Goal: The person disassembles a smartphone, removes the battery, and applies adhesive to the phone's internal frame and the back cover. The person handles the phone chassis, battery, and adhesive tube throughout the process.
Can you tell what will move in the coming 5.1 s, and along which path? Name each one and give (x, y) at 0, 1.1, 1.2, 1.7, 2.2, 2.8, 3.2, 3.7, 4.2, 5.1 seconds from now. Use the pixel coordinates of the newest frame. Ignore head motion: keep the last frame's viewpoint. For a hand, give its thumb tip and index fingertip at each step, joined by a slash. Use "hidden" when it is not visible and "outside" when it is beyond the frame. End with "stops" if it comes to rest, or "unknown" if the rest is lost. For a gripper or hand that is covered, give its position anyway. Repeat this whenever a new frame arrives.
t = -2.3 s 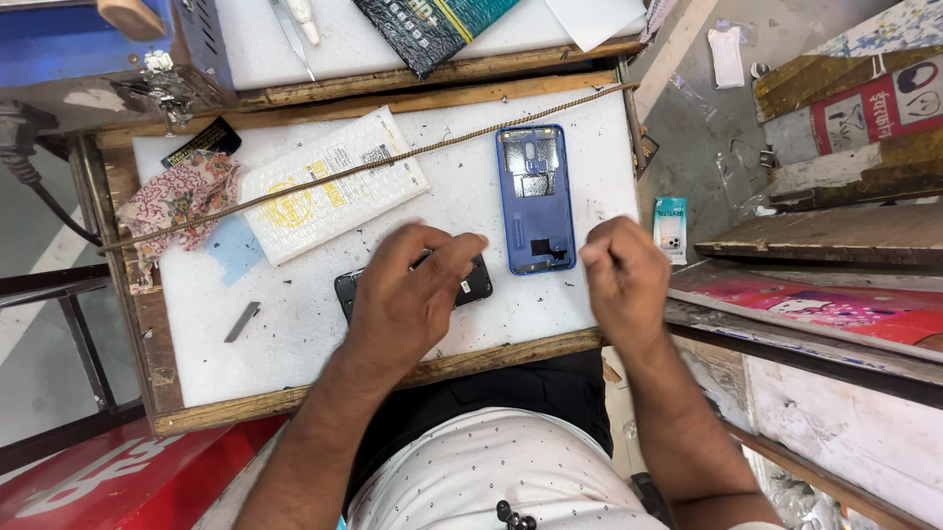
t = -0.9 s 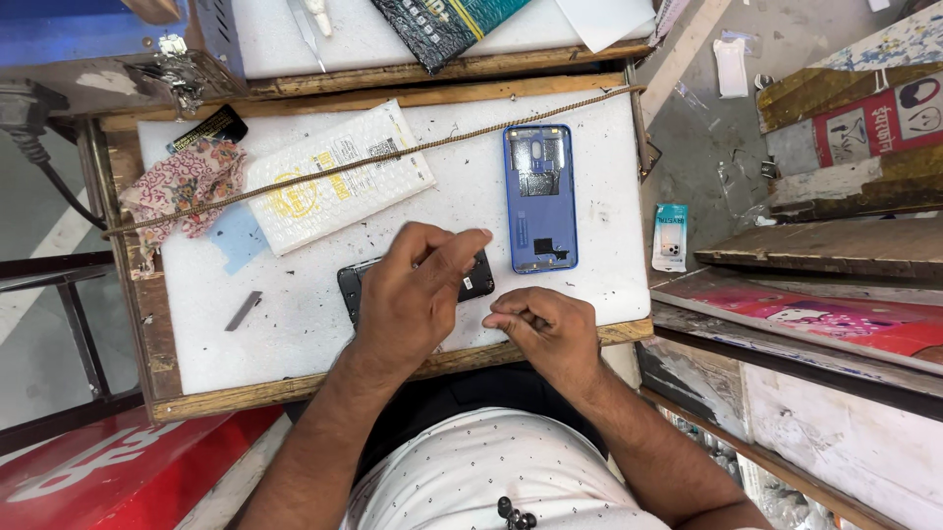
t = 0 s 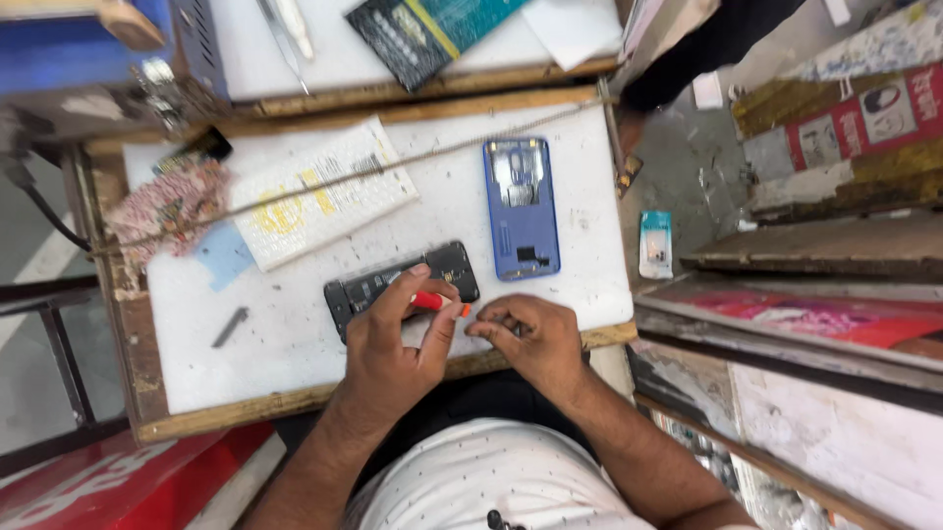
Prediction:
small red-handled screwdriver: (433, 302) (464, 331) (463, 331) (403, 304) (431, 294) (468, 303) (491, 317) (488, 311) (485, 305) hidden
left hand: (457, 302)/(423, 268) (482, 332)/(457, 316) (482, 332)/(457, 313) (438, 305)/(391, 286) (456, 295)/(420, 271) (486, 307)/(466, 286) (497, 332)/(527, 317) (486, 320)/(522, 295) (493, 322)/(530, 294) (489, 310)/(515, 276)
right hand: (475, 330)/(484, 319) (483, 328)/(489, 320) (484, 329)/(490, 320) (488, 326)/(499, 298) (574, 315)/(554, 339) (602, 301)/(579, 305) (564, 288)/(553, 286) (522, 274)/(523, 259) (539, 250)/(547, 241) (513, 326)/(517, 320)

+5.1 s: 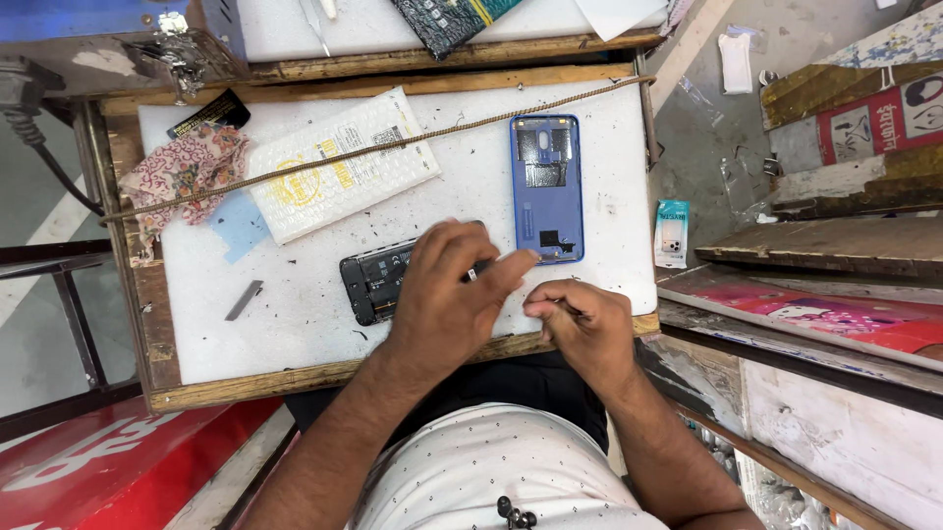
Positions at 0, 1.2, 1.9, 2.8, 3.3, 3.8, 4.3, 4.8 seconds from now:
small red-handled screwdriver: hidden hidden hidden hidden (488, 294) (496, 298) (466, 258) (482, 269)
left hand: (509, 289)/(541, 254) (498, 298)/(532, 259) (511, 284)/(511, 253) (509, 293)/(524, 272) (512, 304)/(483, 265) (518, 304)/(488, 283) (490, 263)/(461, 235) (504, 277)/(482, 249)
right hand: (531, 306)/(535, 300) (513, 303)/(516, 291) (507, 310)/(522, 300) (516, 305)/(531, 298) (513, 311)/(524, 304) (513, 313)/(523, 287) (535, 289)/(537, 285) (547, 287)/(545, 288)

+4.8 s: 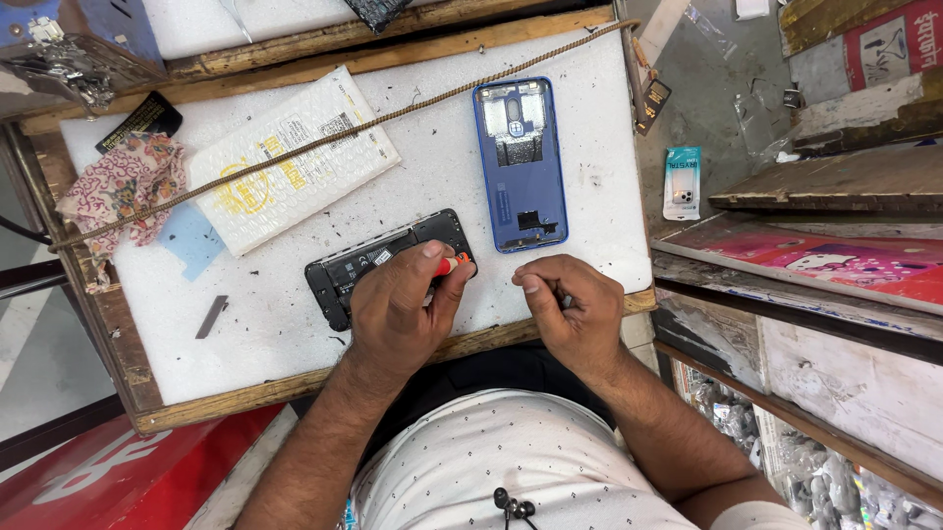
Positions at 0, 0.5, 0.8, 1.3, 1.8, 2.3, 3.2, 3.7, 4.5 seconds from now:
small red-handled screwdriver: (445, 266) (483, 273) (463, 258) (471, 262) (480, 267) (473, 262) (464, 270) (476, 267) (441, 301)
left hand: (474, 270)/(437, 248) (483, 287)/(522, 265) (482, 278)/(513, 246) (474, 271)/(501, 238) (479, 284)/(519, 263) (484, 280)/(515, 255) (492, 280)/(525, 254) (501, 285)/(524, 263) (472, 304)/(423, 278)
right hand: (527, 274)/(525, 275) (598, 254)/(584, 250) (562, 227)/(566, 207) (540, 217)/(547, 204) (548, 200)/(561, 191) (563, 253)/(572, 277) (506, 275)/(511, 270) (500, 288)/(515, 279) (483, 300)/(497, 286)

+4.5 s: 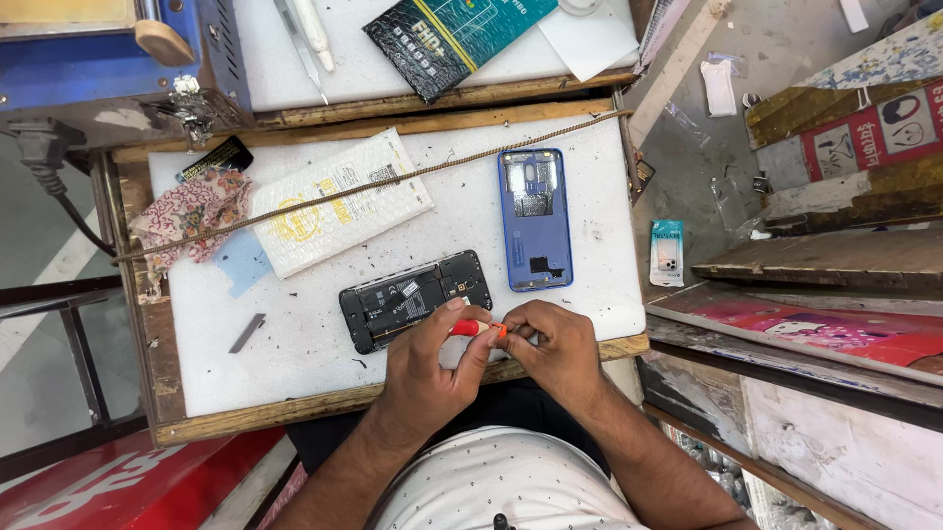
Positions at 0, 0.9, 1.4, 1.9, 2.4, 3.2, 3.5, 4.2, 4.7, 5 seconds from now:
small red-handled screwdriver: (470, 327) (474, 332) (474, 335) (456, 326) (415, 305) (438, 318) (461, 332) (463, 315) (464, 304) hidden
left hand: (494, 333)/(460, 304) (501, 339)/(465, 312) (498, 337)/(463, 317) (482, 324)/(442, 306) (444, 301)/(406, 283) (457, 311)/(433, 295) (474, 340)/(493, 331) (466, 332)/(497, 309) (462, 326)/(497, 302) (469, 322)/(492, 298)
right hand: (496, 337)/(509, 323) (501, 335)/(512, 329) (503, 337)/(512, 330) (490, 346)/(508, 317) (541, 320)/(535, 336) (542, 310)/(537, 316) (552, 309)/(544, 312) (559, 263)/(567, 251) (558, 256)/(565, 248) (565, 246)/(573, 235)

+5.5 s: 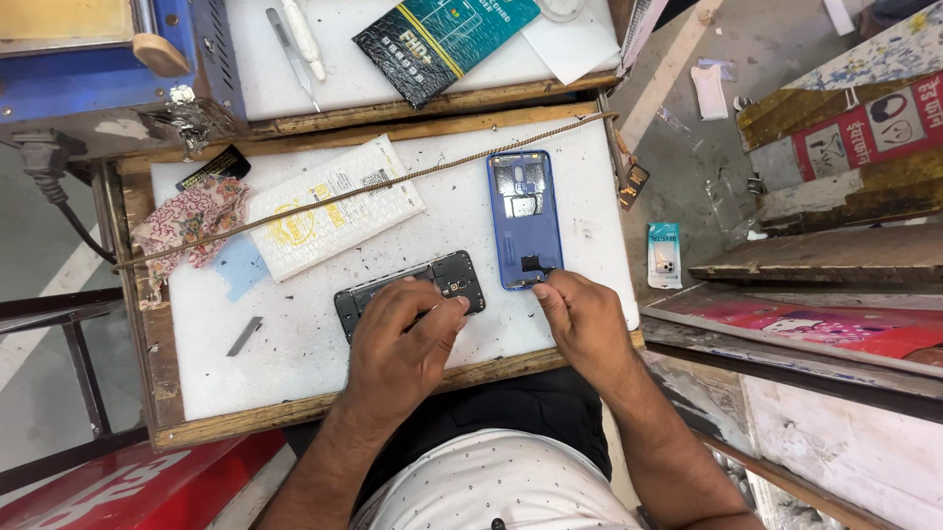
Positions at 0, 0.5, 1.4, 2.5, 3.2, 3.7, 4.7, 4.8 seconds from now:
small red-handled screwdriver: hidden hidden hidden (450, 322) (468, 328) (467, 333) stops
left hand: (461, 320)/(466, 300) (455, 328)/(475, 305) (458, 334)/(479, 309) (470, 331)/(445, 295) (489, 336)/(463, 303) (488, 337)/(460, 307) (484, 342)/(447, 315) (487, 342)/(447, 318)
right hand: (534, 287)/(554, 302) (548, 291)/(537, 305) (520, 317)/(513, 303) (491, 335)/(502, 309) (495, 331)/(510, 319) (497, 330)/(510, 316) (501, 339)/(515, 328) (495, 340)/(512, 322)

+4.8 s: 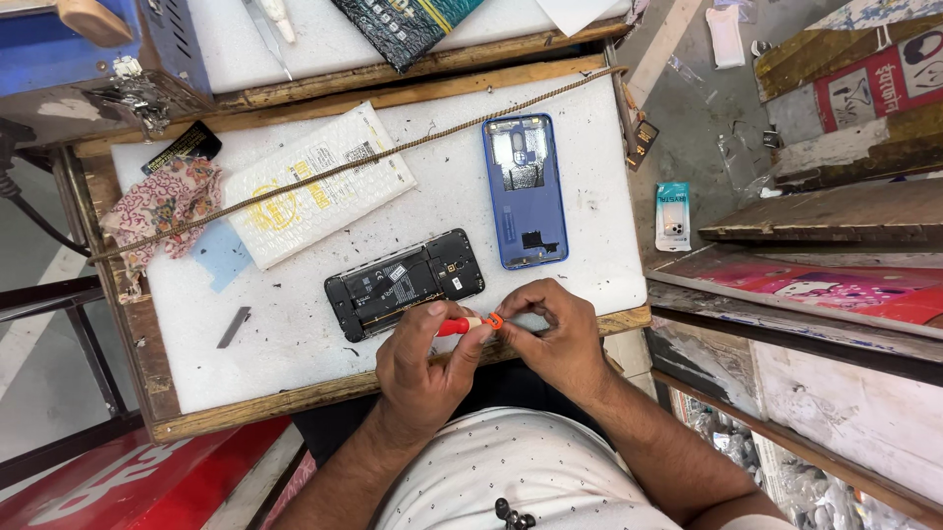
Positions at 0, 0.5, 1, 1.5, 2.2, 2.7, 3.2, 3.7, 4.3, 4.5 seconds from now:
small red-handled screwdriver: (458, 325) (433, 267) (444, 266) hidden hidden hidden hidden hidden (453, 301) (457, 306)
left hand: (484, 327)/(439, 307) (457, 269)/(424, 243) (462, 271)/(440, 247) (457, 273)/(483, 241) (458, 265)/(484, 222) (470, 267)/(488, 221) (468, 252)/(470, 212) (467, 278)/(498, 242) (481, 306)/(440, 274) (486, 308)/(445, 282)
right hand: (496, 321)/(512, 302) (509, 307)/(506, 302) (503, 313)/(504, 313) (500, 315)/(501, 313) (532, 231)/(537, 220) (530, 230)/(546, 219) (558, 242)/(566, 265) (488, 310)/(495, 301) stops

